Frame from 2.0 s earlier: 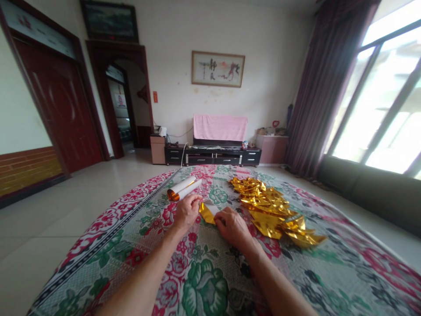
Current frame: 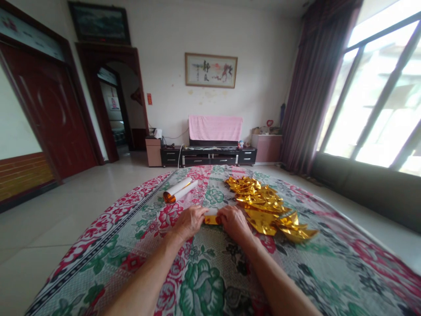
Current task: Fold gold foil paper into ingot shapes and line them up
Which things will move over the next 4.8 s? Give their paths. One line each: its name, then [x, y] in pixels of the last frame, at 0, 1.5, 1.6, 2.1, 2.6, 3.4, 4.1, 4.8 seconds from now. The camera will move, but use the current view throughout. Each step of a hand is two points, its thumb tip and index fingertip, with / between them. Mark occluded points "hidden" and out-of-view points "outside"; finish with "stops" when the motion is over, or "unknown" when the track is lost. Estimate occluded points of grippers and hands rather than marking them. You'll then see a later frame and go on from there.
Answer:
left hand: [203, 216]/[210, 212] [204, 221]/[207, 223] [203, 222]/[206, 222] [205, 212]/[205, 215] [201, 215]/[206, 216] [200, 212]/[205, 210] [200, 211]/[202, 211] [200, 211]/[201, 214]
right hand: [222, 215]/[219, 220] [226, 222]/[219, 224] [226, 223]/[220, 224] [226, 219]/[218, 218] [224, 217]/[216, 216] [223, 216]/[217, 214] stops

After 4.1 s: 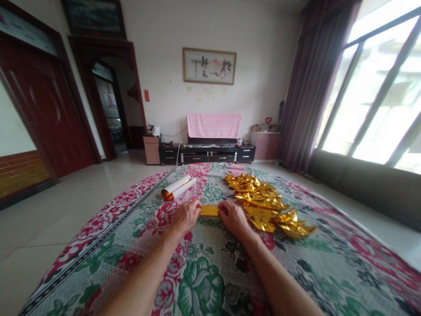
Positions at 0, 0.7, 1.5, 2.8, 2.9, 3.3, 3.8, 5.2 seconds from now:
gold foil paper sheet: [209, 211] [208, 211] [208, 211] [206, 209] [207, 207] [203, 203] [203, 199] [208, 210]
left hand: [199, 208]/[201, 209] [199, 209]/[199, 212] [195, 211]/[200, 214] [198, 207]/[202, 210] [198, 205]/[202, 207] [197, 198]/[193, 192] [204, 199]/[205, 200] [201, 210]/[207, 215]
right hand: [222, 211]/[218, 211] [221, 211]/[217, 214] [222, 212]/[215, 216] [217, 210]/[214, 212] [218, 207]/[215, 210] [212, 207]/[210, 209] [204, 213]/[200, 210] [212, 208]/[209, 204]

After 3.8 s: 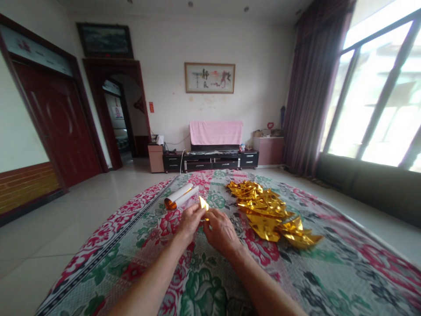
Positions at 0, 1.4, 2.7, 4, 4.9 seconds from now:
gold foil paper sheet: [205, 208] [210, 219] [210, 224] stops
left hand: [206, 208]/[208, 209] [203, 219]/[209, 225] [206, 220]/[211, 227] [210, 221]/[213, 221] [209, 222]/[211, 222]
right hand: [207, 222]/[202, 220] [213, 217]/[211, 213] [216, 216]/[214, 219] stops

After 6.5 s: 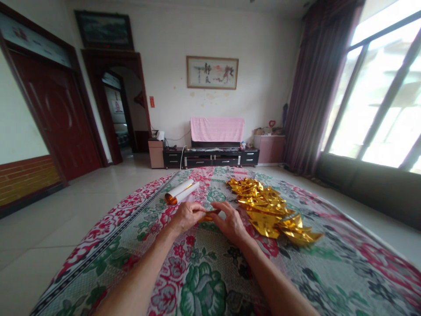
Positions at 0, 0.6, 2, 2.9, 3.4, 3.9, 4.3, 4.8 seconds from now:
left hand: [205, 213]/[208, 214] [203, 212]/[207, 210] [202, 211]/[203, 210] [200, 206]/[200, 207] [200, 207]/[199, 206] [202, 210]/[202, 208] [204, 212]/[204, 207] [205, 214]/[207, 206]
right hand: [213, 214]/[211, 205] [218, 211]/[214, 213] [217, 214]/[214, 218] [217, 213]/[211, 211] [218, 210]/[215, 208] [220, 210]/[215, 210] [219, 210]/[216, 205] [219, 210]/[216, 206]

